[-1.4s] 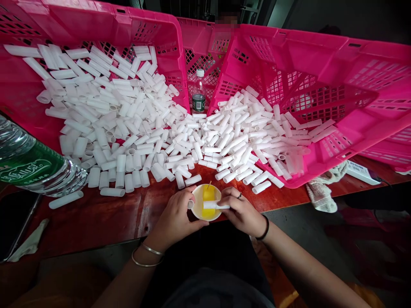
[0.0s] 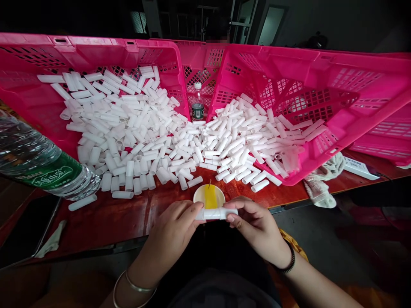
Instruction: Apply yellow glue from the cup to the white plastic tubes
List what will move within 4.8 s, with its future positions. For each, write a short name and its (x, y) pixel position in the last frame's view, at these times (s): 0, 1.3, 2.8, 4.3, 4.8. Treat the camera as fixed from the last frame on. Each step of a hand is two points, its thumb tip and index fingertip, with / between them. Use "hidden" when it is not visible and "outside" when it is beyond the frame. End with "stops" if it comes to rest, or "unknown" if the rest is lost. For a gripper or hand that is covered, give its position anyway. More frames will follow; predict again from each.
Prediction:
white plastic tube: (260, 185) (261, 187) (215, 203) (239, 250) hidden
translucent plastic tube sleeve: (123, 194) (130, 205) (197, 201) (234, 253) hidden
left hand: (198, 217)/(203, 204) (136, 205)/(135, 201) (211, 222)/(201, 197) (245, 270)/(242, 264) (199, 178)/(201, 179)
right hand: (228, 215)/(225, 208) (260, 191)/(255, 189) (223, 207)/(217, 200) (242, 236)/(245, 253) (264, 179)/(256, 179)

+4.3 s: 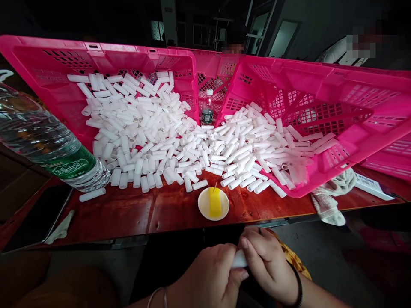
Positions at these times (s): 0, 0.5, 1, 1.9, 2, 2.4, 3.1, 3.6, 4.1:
white plastic tube: (261, 187) (263, 186) (230, 197) (221, 200) (220, 203) (220, 207) (219, 207) (221, 209) (237, 230)
translucent plastic tube sleeve: (200, 184) (204, 180) (182, 204) (202, 203) (202, 204) (201, 203) (200, 201) (211, 210) (229, 234)
left hand: (249, 278)/(245, 272) (205, 181)/(207, 182) (182, 205)/(187, 198) (213, 222)/(206, 199) (213, 222)/(206, 198) (213, 221)/(205, 200) (209, 218)/(204, 198) (207, 213)/(211, 206) (240, 244)/(235, 241)
right hand: (247, 243)/(248, 261) (270, 188)/(262, 187) (237, 202)/(229, 188) (226, 201)/(223, 198) (227, 205)/(222, 203) (227, 209)/(222, 205) (229, 211)/(225, 208) (223, 206)/(221, 205) (241, 215)/(246, 233)

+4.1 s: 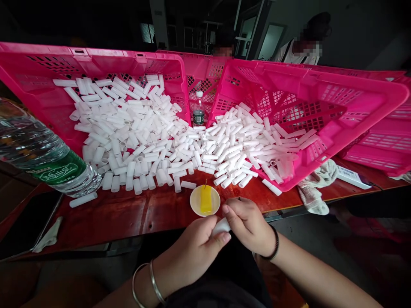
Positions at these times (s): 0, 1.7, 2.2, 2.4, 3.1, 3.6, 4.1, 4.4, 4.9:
white plastic tube: (225, 223) hidden (273, 196) (254, 208) hidden hidden hidden hidden hidden
translucent plastic tube sleeve: (219, 228) hidden (266, 204) (248, 220) hidden hidden hidden hidden hidden
white plastic tube: (272, 187) (272, 187) (272, 187) (272, 187) (271, 186) (230, 197) (212, 193) (207, 197) (206, 202)
translucent plastic tube sleeve: (177, 184) (177, 184) (177, 184) (177, 184) (177, 184) (172, 197) (172, 204) (187, 199) (189, 200)
right hand: (228, 209)/(233, 226) (339, 164)/(328, 165) (282, 198)/(274, 198) (263, 216)/(253, 209) (277, 197)/(272, 192) (239, 200)/(231, 189) (216, 196)/(212, 191) (215, 199)/(209, 199) (216, 208)/(210, 204)

